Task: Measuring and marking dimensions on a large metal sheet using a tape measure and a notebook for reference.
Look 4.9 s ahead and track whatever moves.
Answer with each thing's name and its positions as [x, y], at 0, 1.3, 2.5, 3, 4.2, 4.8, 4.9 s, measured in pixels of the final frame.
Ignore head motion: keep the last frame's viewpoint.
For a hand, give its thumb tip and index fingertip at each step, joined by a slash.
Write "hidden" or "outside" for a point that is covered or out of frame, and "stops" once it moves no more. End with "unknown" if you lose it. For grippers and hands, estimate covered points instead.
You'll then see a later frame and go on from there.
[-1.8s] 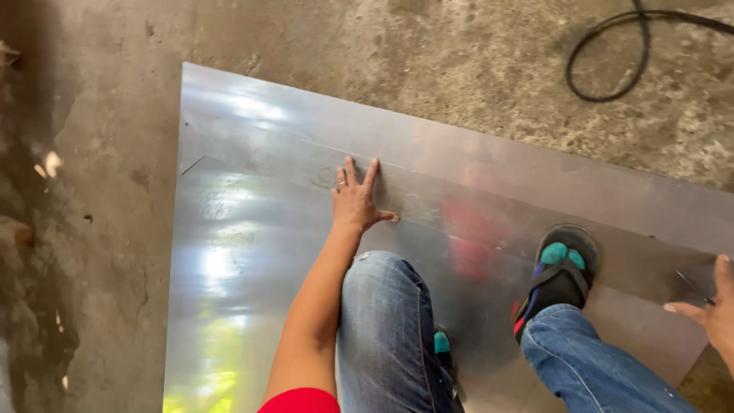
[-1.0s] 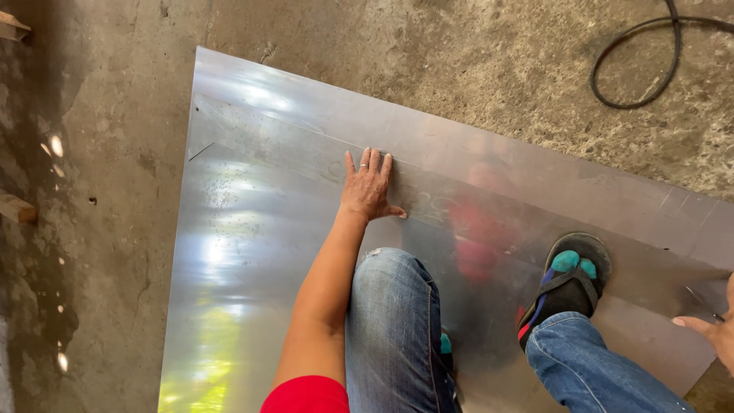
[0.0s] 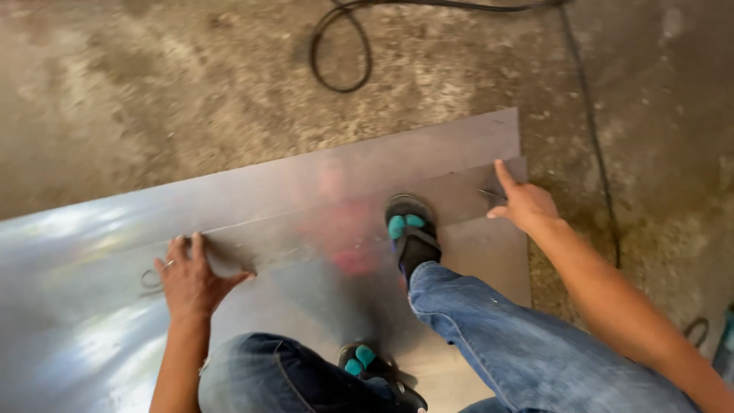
long flat metal strip: [270, 245] [286, 237] [280, 241] [240, 259] [228, 253] [236, 249] [235, 250]
thin metal scriber: [494, 194] [488, 197] [517, 185] [271, 178] [379, 188] [555, 149] [553, 149]
left hand: [251, 278]/[199, 233] [243, 279]/[185, 235] [256, 286]/[195, 238] [232, 276]/[136, 255] [223, 267]/[125, 257] stops
right hand: [492, 219]/[500, 160] [488, 218]/[498, 162] [510, 206]/[525, 161] [277, 187]/[261, 177] [389, 191]/[385, 187] [554, 159]/[557, 157] [553, 159]/[554, 155]

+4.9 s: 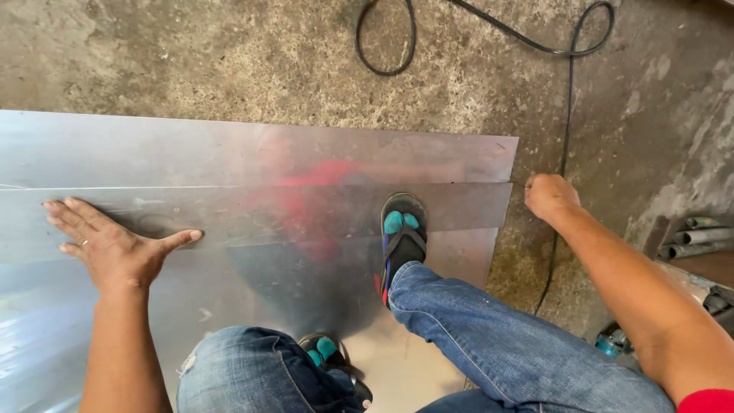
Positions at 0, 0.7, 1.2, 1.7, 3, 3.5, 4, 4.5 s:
long flat metal strip: [212, 217] [210, 223] [196, 235] [208, 230] [262, 267] outside outside outside
thin metal scriber: [529, 184] [324, 187] [73, 192] [231, 187] [448, 181] [535, 309] outside outside
left hand: [195, 236]/[61, 202] [198, 237]/[59, 206] [195, 248]/[58, 216] [202, 243]/[67, 206] [219, 287]/[185, 256] outside unknown
right hand: [528, 192]/[527, 189] [387, 191]/[392, 192] [81, 197]/[67, 188] [238, 187]/[237, 187] [442, 212]/[454, 182] [527, 309]/[522, 318] outside outside

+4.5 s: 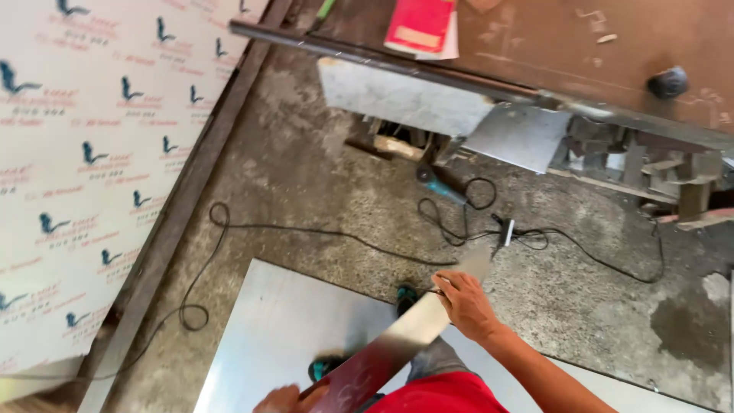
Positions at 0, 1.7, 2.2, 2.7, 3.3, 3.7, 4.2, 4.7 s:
long flat metal strip: [361, 373] [478, 12] [523, 50] hidden hidden hidden hidden hidden
thin metal scriber: [438, 290] [563, 38] hidden hidden hidden hidden hidden hidden
black tape measure with yellow blade: [667, 83] [667, 83] hidden hidden [339, 292] [300, 239] [277, 201] [266, 264]
right hand: [438, 297]/[436, 280] [558, 31]/[557, 49] [649, 74]/[679, 55] unknown

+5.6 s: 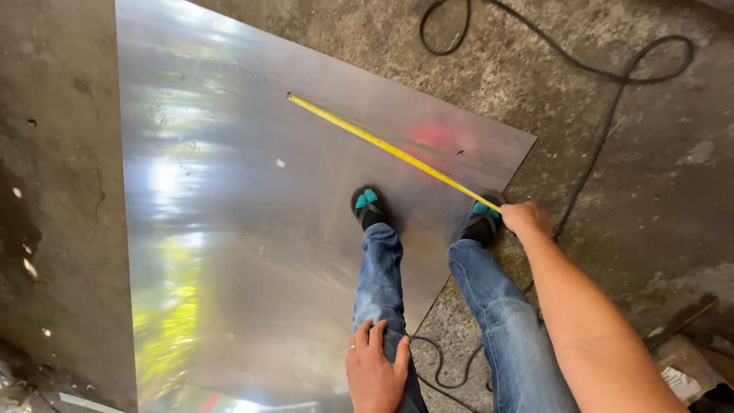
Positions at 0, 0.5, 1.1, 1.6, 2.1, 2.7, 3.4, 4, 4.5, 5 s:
black tape measure with yellow blade: [515, 217] [531, 201] [533, 189] [538, 197] [541, 238] [614, 320] outside [668, 409] outside outside
left hand: [404, 338]/[384, 321] [435, 191]/[433, 161] [439, 170]/[444, 144] [436, 167]/[447, 146] [435, 220]/[430, 206] [324, 347]/[326, 342] outside outside outside outside
right hand: [510, 210]/[520, 217] [518, 189]/[524, 199] [523, 180]/[528, 191] [527, 187]/[532, 196] [531, 226]/[530, 232] [593, 300]/[595, 283] [713, 269]/[705, 236] [593, 376]/[598, 325] outside outside

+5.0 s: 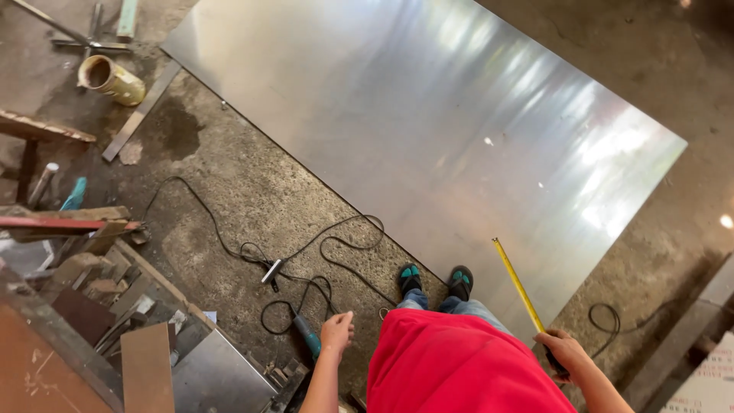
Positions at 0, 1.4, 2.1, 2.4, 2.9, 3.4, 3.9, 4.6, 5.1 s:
black tape measure with yellow blade: [554, 354] [561, 320] [494, 210] [549, 209] [694, 150] [695, 111] outside [611, 163] [601, 167]
left hand: [352, 312]/[352, 315] [360, 343]/[357, 349] [472, 192]/[464, 200] [541, 158]/[526, 170] [711, 156]/[713, 141] outside/[721, 127] [727, 11]/[718, 18] [608, 165]/[604, 165] [598, 170]/[595, 170]
right hand: [538, 335]/[543, 333] [543, 304]/[548, 305] [490, 207]/[489, 198] [537, 200]/[539, 194] [697, 155]/[686, 152] [662, 161]/[655, 158] [593, 217]/[586, 213] [588, 102]/[581, 100] [606, 101]/[598, 103]

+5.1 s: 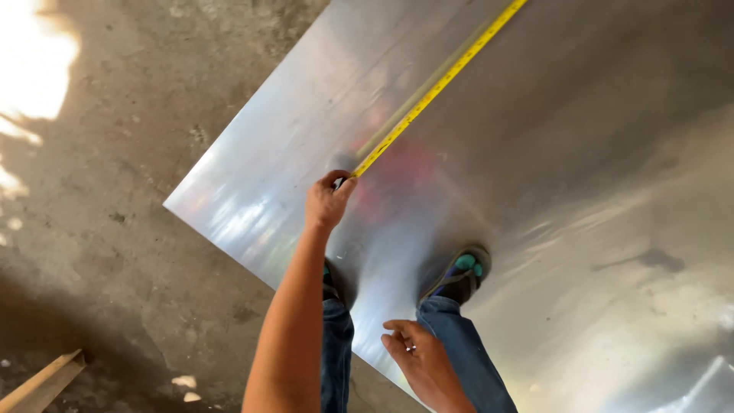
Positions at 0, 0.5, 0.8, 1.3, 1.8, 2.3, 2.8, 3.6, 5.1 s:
black tape measure with yellow blade: [339, 185] [312, 176] [310, 171] [309, 166] stops
left hand: [351, 180]/[347, 178] [323, 168]/[309, 174] [330, 163]/[309, 172] [330, 159]/[307, 168] stops

